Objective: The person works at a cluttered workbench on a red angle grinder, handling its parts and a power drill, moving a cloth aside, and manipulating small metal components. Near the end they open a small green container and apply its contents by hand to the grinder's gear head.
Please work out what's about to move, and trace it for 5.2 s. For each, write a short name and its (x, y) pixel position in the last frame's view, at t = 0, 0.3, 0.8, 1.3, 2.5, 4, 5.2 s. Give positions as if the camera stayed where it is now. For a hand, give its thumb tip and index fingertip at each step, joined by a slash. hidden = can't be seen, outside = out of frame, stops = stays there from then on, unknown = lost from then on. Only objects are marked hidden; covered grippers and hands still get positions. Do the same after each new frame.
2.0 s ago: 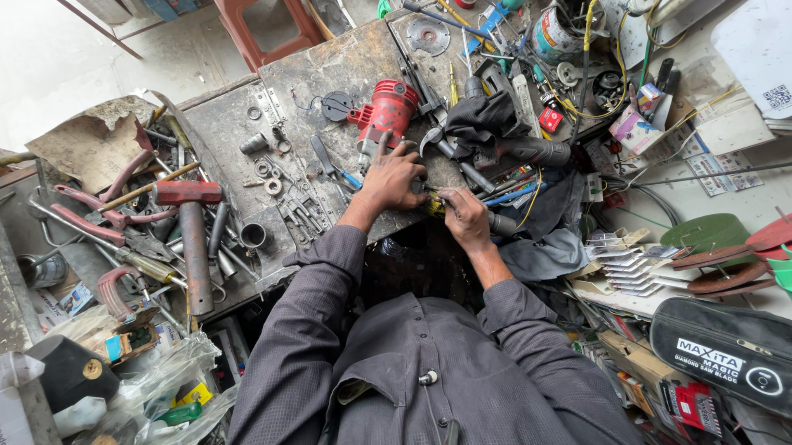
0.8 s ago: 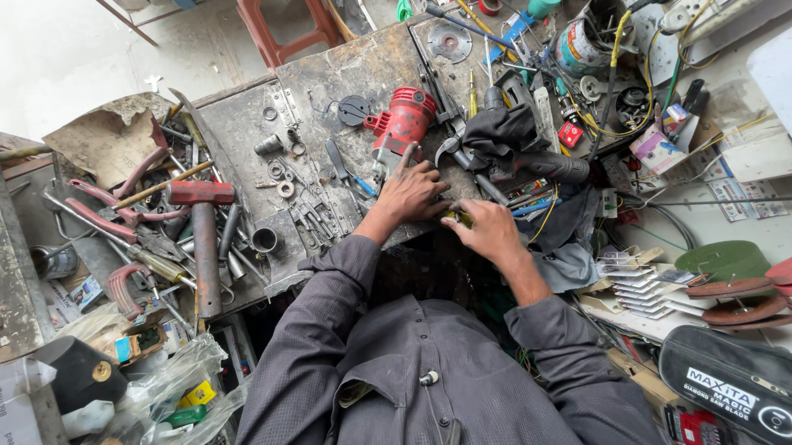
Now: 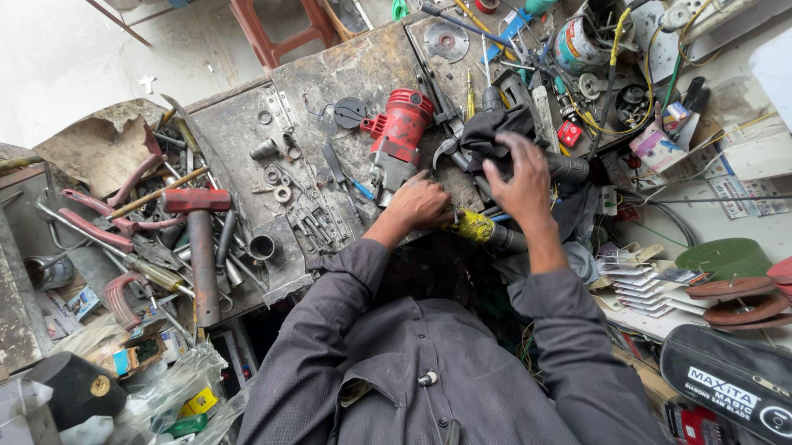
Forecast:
dark cloth rag: (493, 131) (498, 136) (430, 219) (440, 209) (444, 143) (501, 131) (501, 131)
left hand: (459, 216)/(433, 208) (459, 219)/(434, 205) (443, 203)/(443, 198) (418, 133)/(417, 109) (426, 129)/(404, 85) (439, 215)/(436, 198) (436, 219)/(436, 199)
right hand: (484, 166)/(498, 136) (501, 149)/(505, 131) (410, 219)/(442, 208) (424, 194)/(444, 204) (444, 124)/(456, 138) (456, 195)/(460, 197) (454, 214)/(460, 213)

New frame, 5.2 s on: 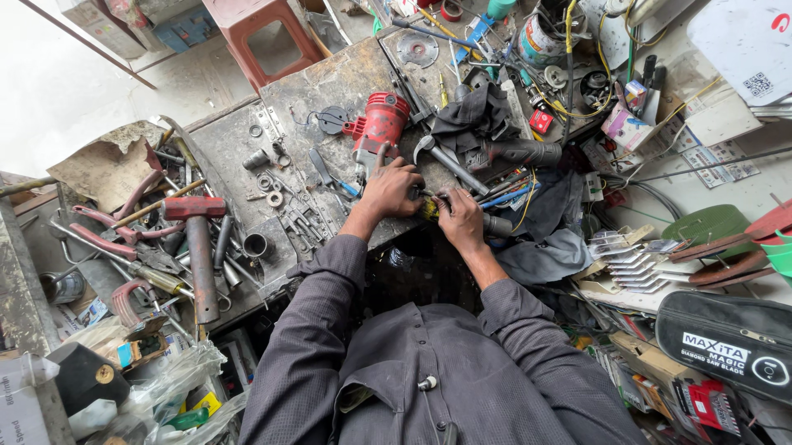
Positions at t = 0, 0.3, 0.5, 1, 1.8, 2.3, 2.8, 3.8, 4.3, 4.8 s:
dark cloth rag: (471, 119) (471, 119) (471, 119) (471, 119) (471, 119) (471, 119) (471, 119) (419, 213) (421, 202) (420, 192)
left hand: (420, 206)/(418, 188) (420, 206)/(418, 186) (421, 205)/(419, 187) (421, 206)/(418, 189) (419, 203)/(419, 186) (426, 204)/(419, 188) (435, 205)/(419, 198) (422, 193)/(421, 196) (402, 124)/(386, 91) (396, 144)/(377, 84)
right hand: (435, 199)/(440, 196) (438, 199)/(438, 192) (438, 201)/(435, 194) (444, 204)/(439, 197) (433, 207)/(433, 201) (439, 207)/(434, 197) (445, 207)/(448, 189) (401, 212)/(424, 202) (415, 179)/(431, 198) (427, 150)/(434, 169)

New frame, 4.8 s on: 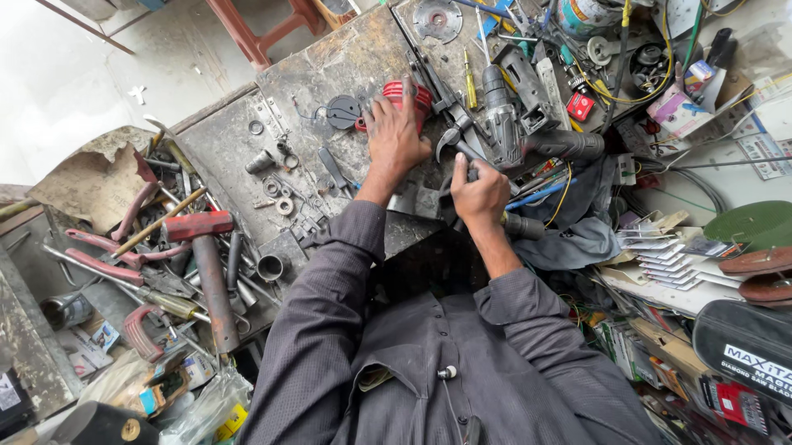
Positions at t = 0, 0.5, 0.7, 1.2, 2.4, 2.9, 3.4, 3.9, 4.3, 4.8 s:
dark cloth rag: (450, 201) (449, 151) (448, 148) (446, 150) (448, 175) (444, 168) (462, 156) (477, 112) stops
small metal pin: hidden hidden hidden hidden hidden hidden hidden (476, 183) (464, 172) (466, 168)
left hand: (420, 144)/(399, 76) (420, 145)/(402, 76) (421, 144)/(405, 75) (426, 137)/(413, 67) (430, 136)/(415, 68) (430, 136)/(414, 72) (430, 140)/(418, 73) (427, 139)/(418, 71) (430, 138)/(418, 73) (427, 139)/(413, 75)
right hand: (460, 156)/(466, 175) (449, 140)/(468, 141) (451, 135)/(464, 137) (451, 118)/(458, 124) (439, 126)/(442, 91) (443, 121)/(448, 87) (454, 96)/(478, 110) (472, 149)/(482, 144) (454, 176)/(456, 187) (459, 173)/(464, 181)

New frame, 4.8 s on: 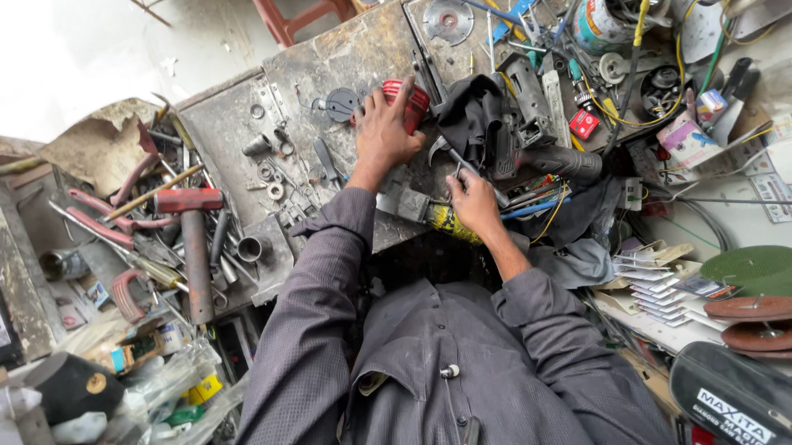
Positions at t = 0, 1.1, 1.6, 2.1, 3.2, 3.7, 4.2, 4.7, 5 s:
dark cloth rag: (474, 116) (474, 116) (474, 116) (474, 116) (474, 116) (474, 116) (474, 116) (489, 161) (435, 217)
small metal pin: (457, 172) (435, 206) (440, 209) (438, 207) (439, 208) (454, 217) (450, 209) (454, 210) hidden
left hand: (417, 138)/(408, 73) (416, 139)/(404, 73) (416, 139)/(405, 74) (417, 138)/(405, 73) (417, 139)/(406, 77) (440, 238)/(427, 194) (454, 221)/(428, 201) (451, 219)/(429, 201) (438, 201)/(435, 191)
right hand: (449, 176)/(454, 184) (446, 218)/(443, 210) (448, 215)/(445, 207) (442, 210)/(437, 201) (449, 219)/(445, 214) (454, 214)/(461, 209) (476, 139)/(498, 113) (509, 169)/(512, 161) (415, 229)/(436, 208)

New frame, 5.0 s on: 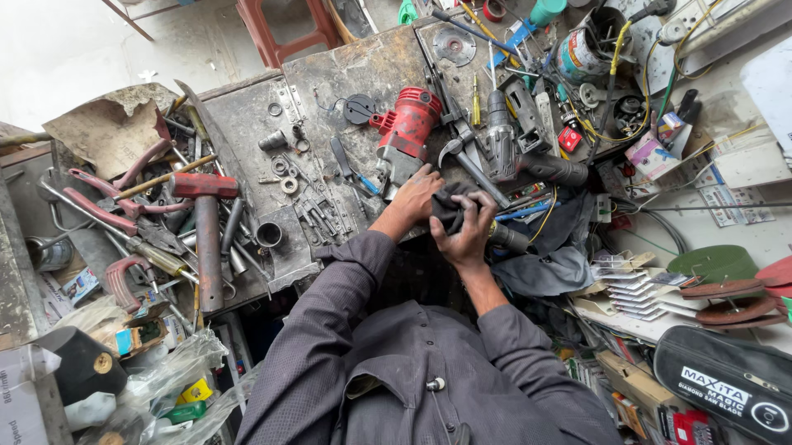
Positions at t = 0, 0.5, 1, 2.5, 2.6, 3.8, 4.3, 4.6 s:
dark cloth rag: (450, 210) (451, 206) (445, 196) (450, 196) (455, 197) (490, 173) (486, 180) (486, 180)
small metal pin: hidden hidden hidden hidden hidden hidden (480, 214) (458, 237)
left hand: (447, 200)/(443, 192) (425, 142)/(429, 129) (427, 142)/(420, 81) (429, 136)/(422, 80) stops
right hand: (438, 216)/(458, 198) (446, 188)/(454, 194) (455, 173)/(460, 199) (462, 170)/(465, 193) (468, 173)/(466, 193) (482, 208)/(481, 186) (474, 210)/(478, 205) (455, 234)/(455, 226)

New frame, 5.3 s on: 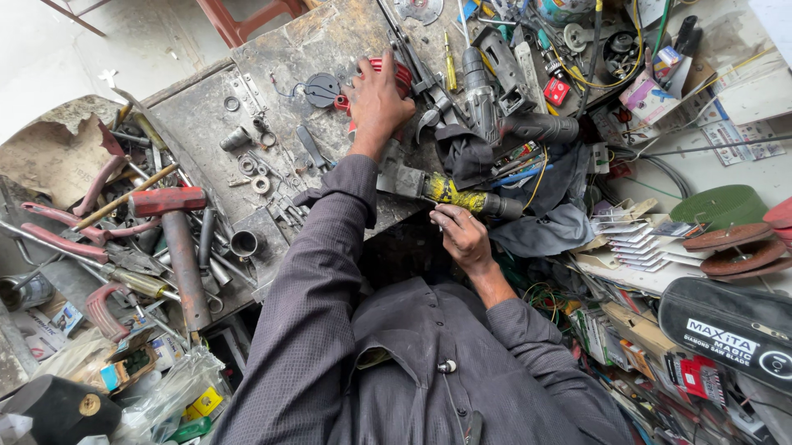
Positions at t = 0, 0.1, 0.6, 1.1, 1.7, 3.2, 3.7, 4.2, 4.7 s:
small metal pin: (438, 224) (437, 224) (446, 214) (444, 189) hidden (456, 203) (447, 206) (434, 202) hidden
right hand: (443, 220)/(434, 212) (444, 222)/(433, 213) (445, 211)/(438, 202) (438, 197)/(443, 184) (440, 196)/(454, 176) (446, 203)/(451, 200) (441, 204)/(445, 199) (440, 206)/(441, 200) (446, 199)/(442, 182)

